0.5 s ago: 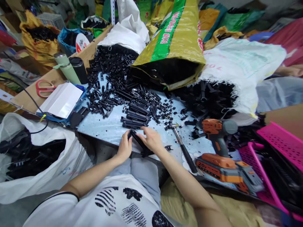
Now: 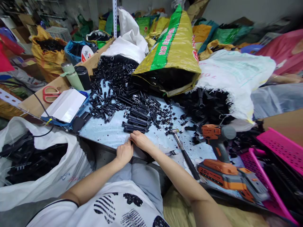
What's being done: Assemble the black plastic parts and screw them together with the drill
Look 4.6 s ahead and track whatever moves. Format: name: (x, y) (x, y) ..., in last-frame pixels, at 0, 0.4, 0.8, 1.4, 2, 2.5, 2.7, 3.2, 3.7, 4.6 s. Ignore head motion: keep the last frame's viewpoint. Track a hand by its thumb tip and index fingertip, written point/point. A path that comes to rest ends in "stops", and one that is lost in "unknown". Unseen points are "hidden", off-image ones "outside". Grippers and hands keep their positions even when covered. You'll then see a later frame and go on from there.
black hinged plastic assembly: (142, 152) (143, 153) (140, 151) (133, 149) (138, 161) (138, 169) (139, 170) (142, 138) (153, 145) (153, 145)
short black plastic link: hidden hidden hidden (123, 144) (125, 156) (124, 166) (123, 167) (122, 136) (159, 169) hidden
left hand: (132, 144)/(130, 140) (131, 144)/(128, 136) (131, 144)/(128, 139) (119, 144)/(122, 144) (120, 157)/(124, 156) (121, 168)/(125, 166) (112, 162)/(116, 161) (125, 131)/(132, 135) (162, 161)/(166, 175) (149, 151)/(145, 149)
right hand: (130, 138)/(132, 139) (131, 138)/(133, 138) (134, 136)/(136, 130) (136, 157)/(130, 145) (143, 172)/(133, 157) (144, 182)/(132, 165) (156, 186)/(140, 168) (137, 144)/(136, 131) (178, 173)/(170, 162) outside

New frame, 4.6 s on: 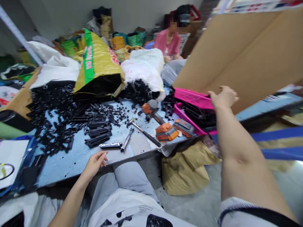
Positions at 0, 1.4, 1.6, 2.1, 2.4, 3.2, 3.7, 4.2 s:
black hinged plastic assembly: (111, 146) (105, 140) (104, 144) (103, 144) (99, 145) (106, 153) (106, 157) (106, 159)
left hand: (107, 153)/(108, 153) (86, 133)/(87, 128) (92, 140)/(93, 134) (92, 144)/(94, 136) (89, 144)/(90, 136) (96, 157)/(92, 153) (103, 160)/(102, 166) (102, 158)/(102, 164)
right hand: (207, 91)/(218, 88) (98, 135)/(99, 129) (96, 135)/(97, 128) (98, 143)/(95, 134) (95, 146)/(95, 134) (120, 113)/(119, 113) (95, 153)/(94, 155) (95, 158)/(91, 153)

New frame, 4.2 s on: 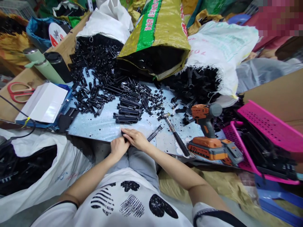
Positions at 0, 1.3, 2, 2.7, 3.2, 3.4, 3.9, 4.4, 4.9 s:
small black-handled hammer: (175, 133) (175, 133) (175, 133) (174, 129) (179, 130) (174, 118) stops
black hinged plastic assembly: (131, 140) (135, 150) (134, 140) (135, 134) (135, 134) (137, 134) (152, 179) (129, 130) (130, 121)
left hand: (128, 138)/(125, 142) (131, 141)/(126, 146) (131, 134)/(124, 137) (132, 136)/(136, 131) (133, 134)/(131, 130) (134, 133)/(126, 132) (135, 182)/(145, 160) (134, 136)/(134, 126) (138, 126)/(137, 114)
right hand: (124, 136)/(121, 129) (148, 147)/(148, 150) (133, 146)/(133, 135) (176, 133)/(174, 138) (175, 135)/(176, 137) (153, 139)/(157, 132) (146, 162)/(131, 153) (138, 105)/(135, 105) (123, 110)/(123, 102)

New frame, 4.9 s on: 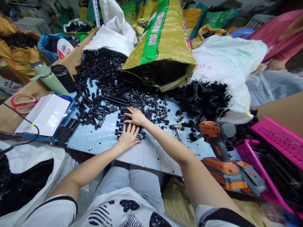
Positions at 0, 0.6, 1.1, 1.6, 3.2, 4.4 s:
second black hinged plastic assembly: hidden (115, 94) (148, 150) (147, 157) (127, 149) (131, 153)
left hand: (140, 142)/(139, 129) (101, 125)/(98, 124) (129, 147)/(130, 143) (127, 147)/(129, 140) (132, 151)/(136, 145) (139, 163)/(137, 148)
right hand: (124, 123)/(124, 115) (117, 100)/(117, 94) (153, 154)/(158, 143) (145, 162)/(141, 151) unknown

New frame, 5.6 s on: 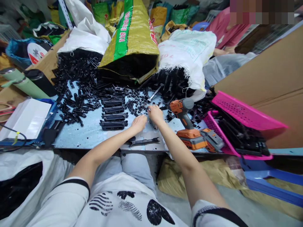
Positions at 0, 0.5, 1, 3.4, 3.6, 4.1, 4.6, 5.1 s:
orange and grey cordless drill: (186, 121) (186, 121) (186, 121) (132, 90) (115, 87) (111, 92) (110, 102) (103, 111)
left hand: (145, 121)/(145, 121) (110, 139)/(110, 141) (114, 141)/(111, 137) (128, 116)/(122, 107) (128, 116)/(122, 107) (128, 116)/(121, 107) (125, 129)/(118, 117) (124, 133)/(117, 121)
right hand: (149, 111)/(148, 110) (140, 122)/(140, 121) (133, 137)/(134, 139) (125, 99)/(126, 96) (110, 95)/(114, 92) (107, 102)/(112, 100) (107, 113)/(110, 111) (101, 121)/(103, 118)

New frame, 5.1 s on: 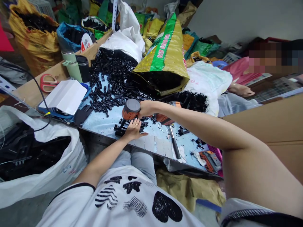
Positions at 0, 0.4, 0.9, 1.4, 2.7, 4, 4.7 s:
orange and grey cordless drill: (143, 110) (139, 114) (143, 116) (168, 104) (168, 119) hidden (208, 139)
left hand: (148, 134)/(141, 122) (148, 134)/(142, 122) (143, 136)/(139, 122) (143, 121)/(139, 112) (138, 140)/(137, 125) (138, 138)/(137, 136) (134, 128)/(125, 129)
right hand: (140, 118)/(141, 116) (136, 121)/(138, 119) (139, 124)/(140, 121) (160, 108)/(163, 106) (162, 125)/(162, 123) unknown

